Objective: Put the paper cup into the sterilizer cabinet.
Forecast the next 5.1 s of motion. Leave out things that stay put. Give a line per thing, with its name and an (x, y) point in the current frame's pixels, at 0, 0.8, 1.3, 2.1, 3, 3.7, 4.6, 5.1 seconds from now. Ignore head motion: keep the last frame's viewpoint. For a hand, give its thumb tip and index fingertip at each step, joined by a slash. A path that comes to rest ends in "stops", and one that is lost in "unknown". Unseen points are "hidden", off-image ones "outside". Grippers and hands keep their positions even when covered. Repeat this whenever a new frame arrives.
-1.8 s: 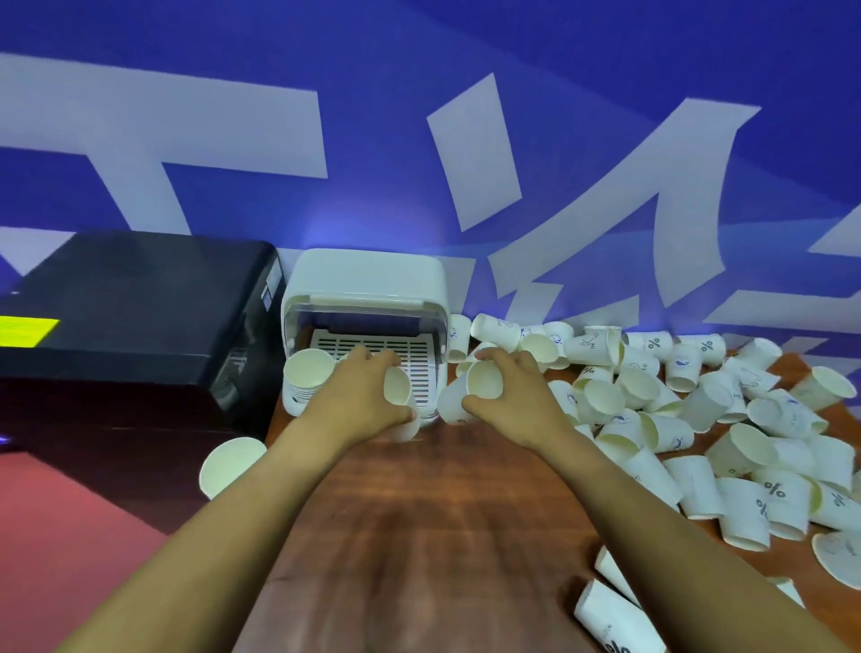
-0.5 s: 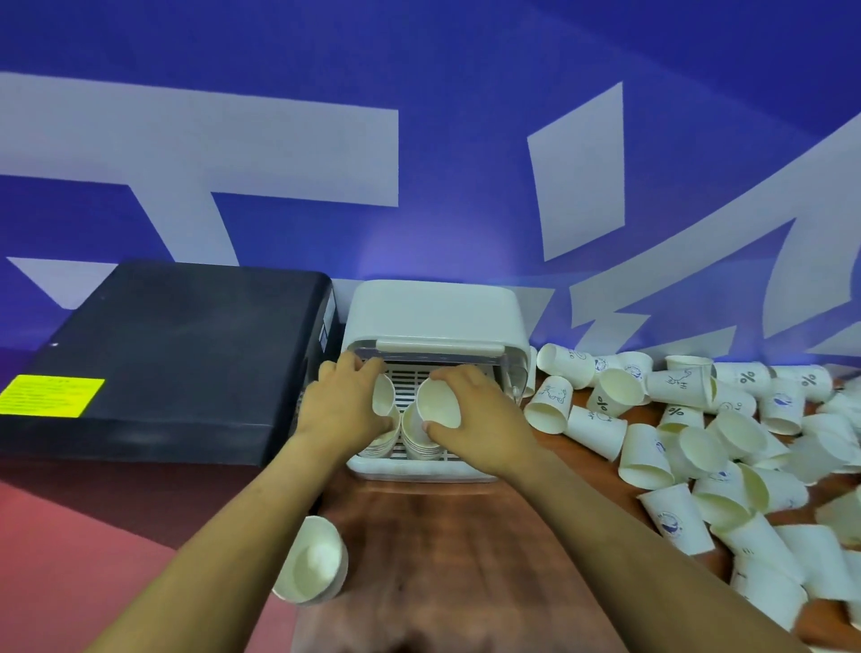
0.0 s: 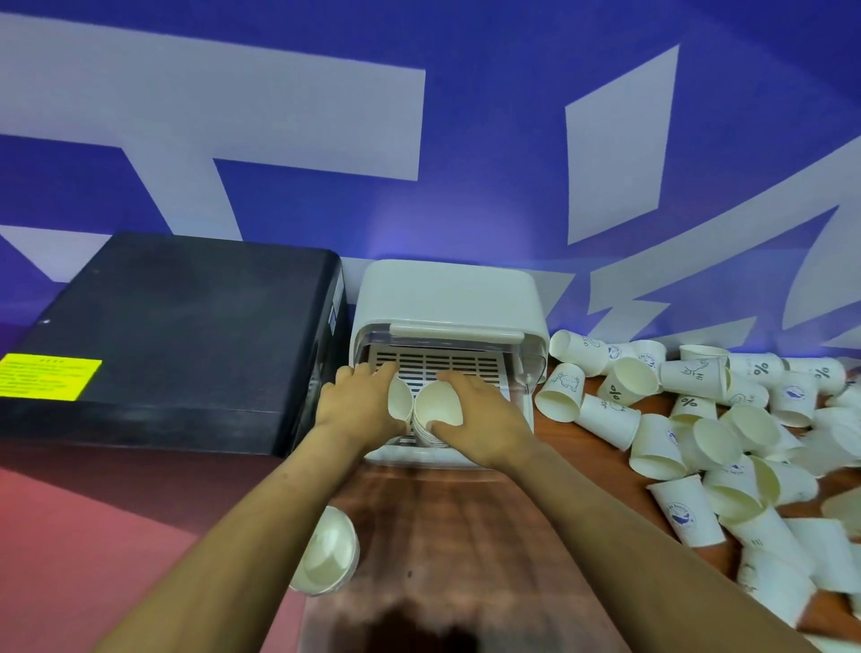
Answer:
white paper cup: (398, 401) (379, 405) (379, 405) (379, 405) (379, 405) (379, 405) hidden hidden
white paper cup: (608, 421) (608, 421) (608, 421) (631, 425) (621, 422) (593, 415) (384, 382) (391, 387)
white paper cup: (657, 446) (657, 446) (657, 446) (666, 461) (670, 427) (672, 414) (473, 395) (452, 394)
left hand: (409, 420)/(393, 365) (511, 420)/(506, 385) (637, 430)/(631, 389) (626, 432)/(632, 395) (644, 439)/(618, 389) (625, 440)/(594, 375) (397, 410)/(382, 333) (397, 418)/(387, 346)
right hand: (430, 420)/(438, 369) (523, 432)/(523, 384) (672, 443)/(659, 400) (673, 455)/(639, 437) (674, 444)/(655, 399) (662, 439)/(659, 372) (466, 423)/(478, 352) (437, 424)/(455, 353)

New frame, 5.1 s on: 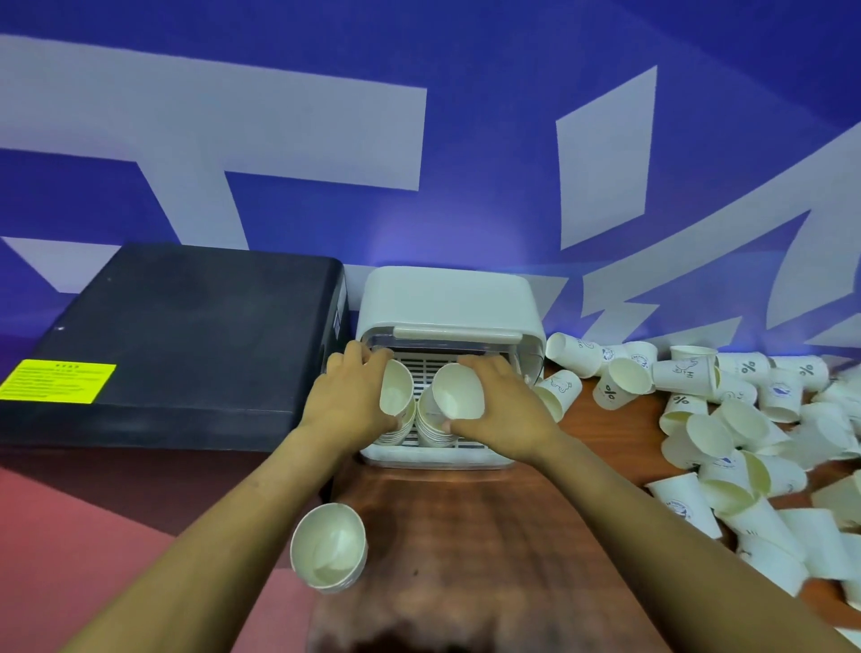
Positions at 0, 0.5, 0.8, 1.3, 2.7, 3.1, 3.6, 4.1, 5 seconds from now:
white paper cup: (396, 388) (401, 402) (402, 405) (382, 404) (382, 404) (382, 404) (382, 404) (382, 404) hidden
white paper cup: (455, 393) (445, 405) (443, 408) hidden (451, 405) (451, 405) (451, 405) hidden hidden
paper cup with animal drawing: (560, 392) (560, 392) (560, 392) (560, 392) (567, 389) (581, 391) (612, 386) (533, 397) (395, 383)
paper cup with percent sign: (622, 382) (622, 382) (622, 382) (622, 382) (619, 380) (619, 380) (655, 374) (597, 397) (460, 388)
left hand: (403, 417)/(392, 348) (406, 431)/(394, 367) (412, 432)/(397, 365) (486, 401)/(480, 375) (571, 408)/(557, 374) (592, 409)/(571, 372) (633, 403)/(610, 347) (563, 417)/(538, 357) (410, 402)/(396, 342)
right hand: (441, 422)/(456, 354) (432, 426)/(447, 377) (441, 427)/(458, 376) (511, 432)/(511, 410) (625, 385)/(626, 346) (626, 384)/(628, 347) (665, 384)/(670, 336) (603, 413)/(611, 346) (445, 410)/(471, 344)

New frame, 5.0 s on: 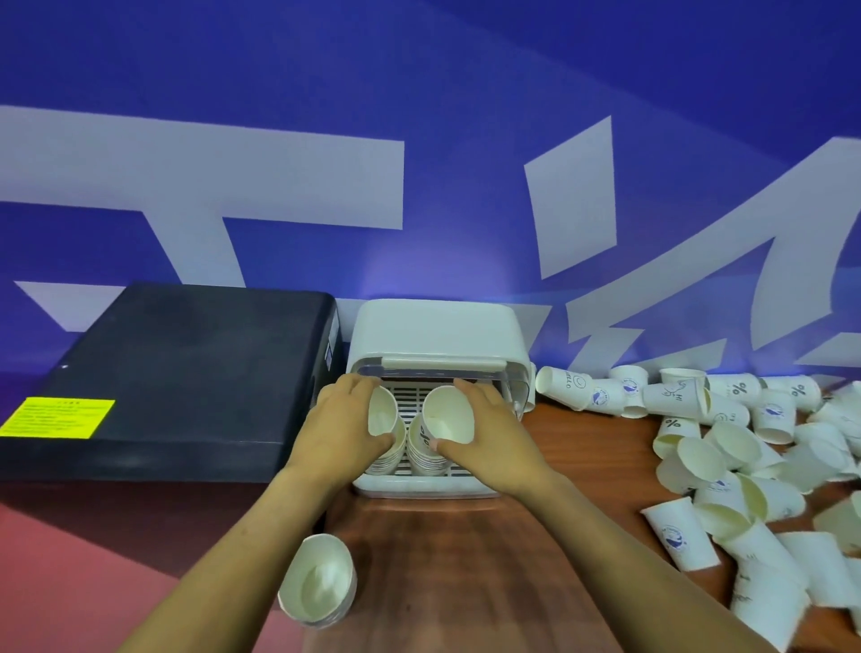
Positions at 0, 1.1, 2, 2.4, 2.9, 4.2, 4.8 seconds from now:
paper cup with animal drawing: (382, 412) hidden (379, 431) (379, 431) (379, 431) (379, 431) hidden
paper cup with percent sign: (445, 416) (434, 433) stops
paper cup with blue logo: (528, 378) (528, 378) (528, 378) (530, 367) (525, 375) (556, 388) (405, 402)
paper cup with HELLO smiley: (564, 386) (564, 386) (564, 386) (564, 386) (565, 384) (592, 374) (469, 410)
left hand: (396, 431)/(382, 373) (418, 421)/(415, 396) (604, 408)/(584, 376) (564, 399)/(543, 371) (545, 387)/(522, 355) (586, 393)/(554, 356) (423, 429)/(409, 358)
right hand: (429, 438)/(454, 373) (461, 451)/(461, 423) (629, 396)/(618, 377) (602, 392)/(594, 362) (581, 393)/(574, 356) (603, 393)/(606, 347) (475, 433)/(483, 368)

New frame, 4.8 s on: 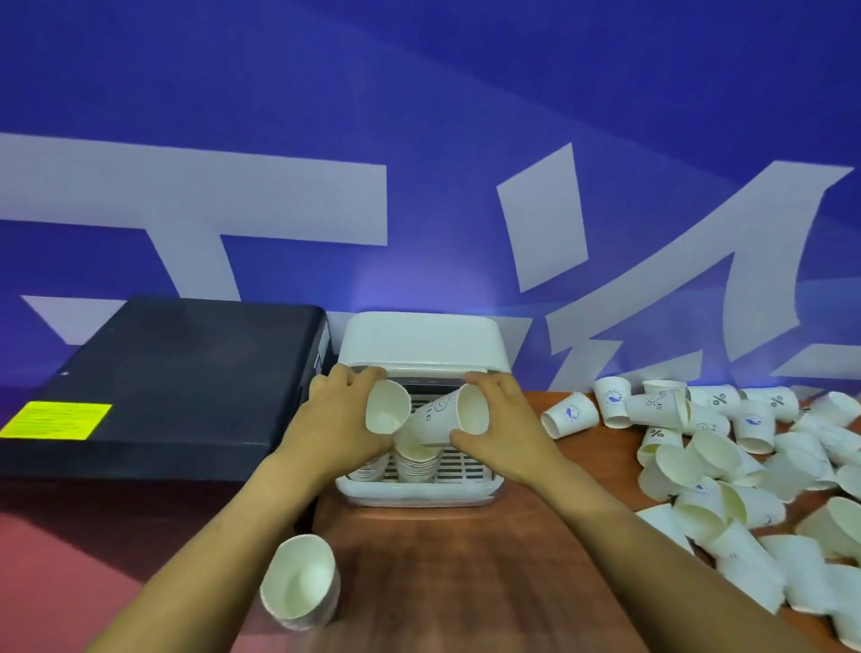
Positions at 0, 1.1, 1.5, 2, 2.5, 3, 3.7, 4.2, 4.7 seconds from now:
paper cup with blue logo: (386, 407) (376, 434) (378, 431) (356, 436) stops
paper cup with HELLO smiley: (448, 415) (414, 437) stops
paper cup with blue logo: (569, 415) (569, 415) (569, 415) (569, 415) (569, 415) (578, 412) (578, 424) (582, 408) (542, 427)
paper cup with Hi drawing: (657, 409) (657, 409) (657, 409) (657, 409) (657, 409) (648, 407) (645, 412) (627, 400) (609, 430)
left hand: (401, 430)/(389, 364) (378, 454)/(367, 400) (391, 439)/(380, 399) (528, 427)/(522, 409) (616, 438)/(600, 411) (604, 418)/(584, 385) (602, 423)/(578, 391) (617, 415)/(583, 376) (575, 457)/(540, 399)
right hand: (451, 435)/(460, 374) (399, 459)/(414, 400) (436, 449)/(443, 405) (547, 437)/(543, 425) (650, 420)/(637, 400) (661, 413)/(662, 377) (663, 422)/(663, 382) (641, 412)/(645, 363) (597, 421)/(604, 378)

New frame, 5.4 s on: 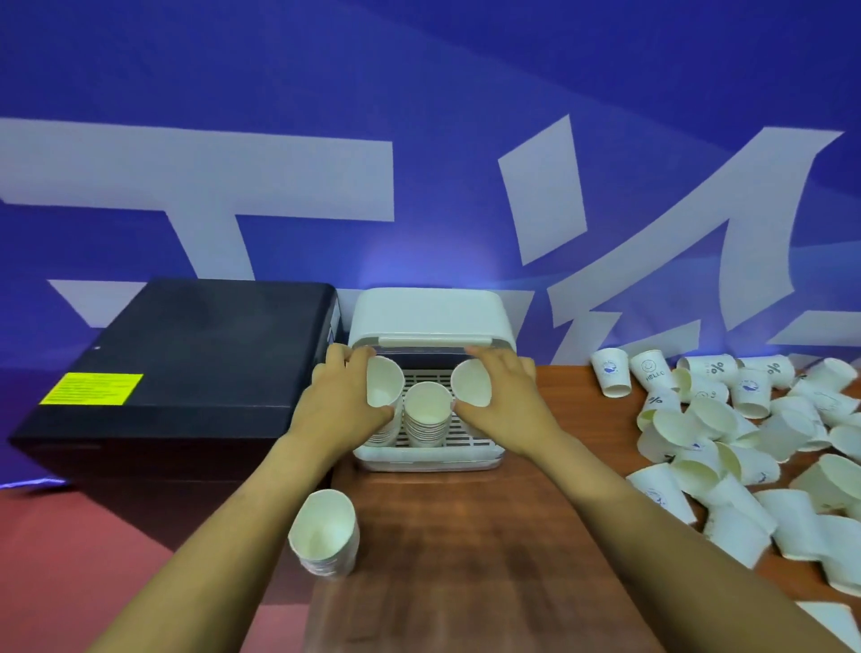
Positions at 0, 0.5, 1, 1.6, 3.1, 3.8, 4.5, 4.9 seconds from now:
paper cup with blue logo: (383, 382) (377, 382) (384, 397) (375, 399) stops
paper cup with Hi drawing: (471, 385) (430, 384) (427, 401) stops
white paper cup: (708, 633) (708, 633) (708, 633) (708, 633) (680, 644) (488, 457) (452, 477) (436, 428)
paper cup with blue logo: hidden hidden hidden hidden (745, 608) (600, 550) (547, 531) (549, 451)
left hand: (394, 405)/(374, 348) (390, 400)/(362, 349) (398, 412)/(370, 368) (500, 459)/(481, 392) outside/(757, 627) (562, 520)/(529, 450) (493, 508)/(459, 450) (484, 447)/(448, 386)
right hand: (452, 402)/(466, 344) (412, 399)/(430, 347) (419, 413)/(438, 381) (555, 468)/(558, 421) (794, 632)/(763, 568) (624, 494)/(615, 457) (560, 551)/(549, 489) (549, 459)/(544, 420)

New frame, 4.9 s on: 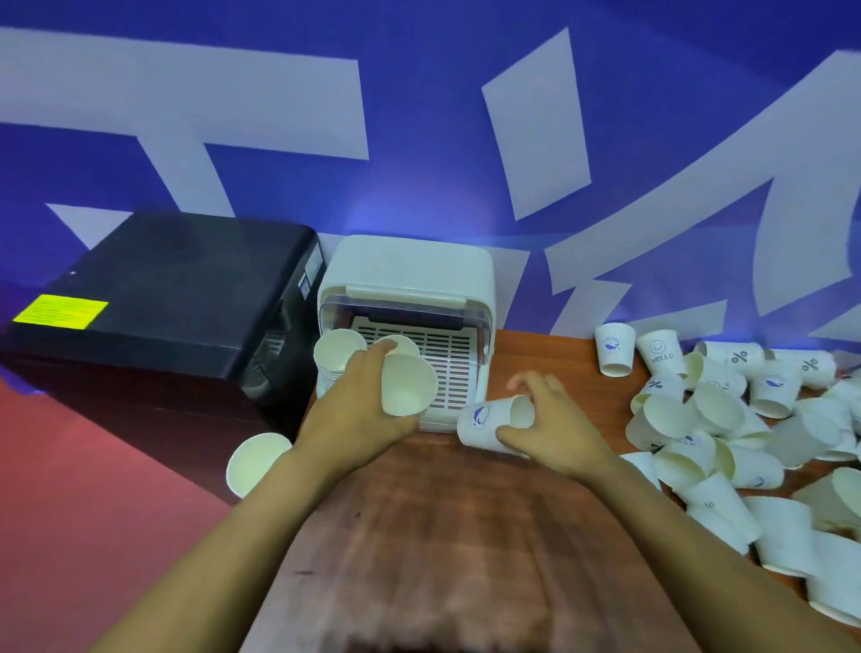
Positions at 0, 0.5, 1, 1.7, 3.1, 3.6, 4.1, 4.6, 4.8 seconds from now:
white paper cup: (406, 385) (315, 317) (330, 332) (337, 342) hidden hidden hidden hidden hidden
paper cup with blue logo: (495, 423) (385, 321) (376, 346) (396, 355) hidden hidden hidden hidden hidden
stack of paper cups: (336, 361) (336, 361) (336, 361) (342, 359) (379, 323) (372, 326) stops
stack of paper cups: (397, 350) (397, 350) (397, 350) (400, 372) (444, 333) stops
left hand: (423, 411)/(397, 343) (343, 342)/(311, 296) (351, 356)/(325, 312) (351, 359)/(321, 348) (372, 313)/(367, 303) (371, 327)/(360, 310) (393, 338)/(351, 322) (489, 406)/(474, 369) (554, 421)/(535, 384)
right hand: (499, 431)/(503, 390) (383, 342)/(395, 292) (364, 357)/(387, 314) (390, 402)/(424, 354) (427, 338)/(455, 326) (425, 365)/(449, 348) (438, 363)/(451, 344) (514, 399)/(526, 382) (589, 412)/(596, 395)

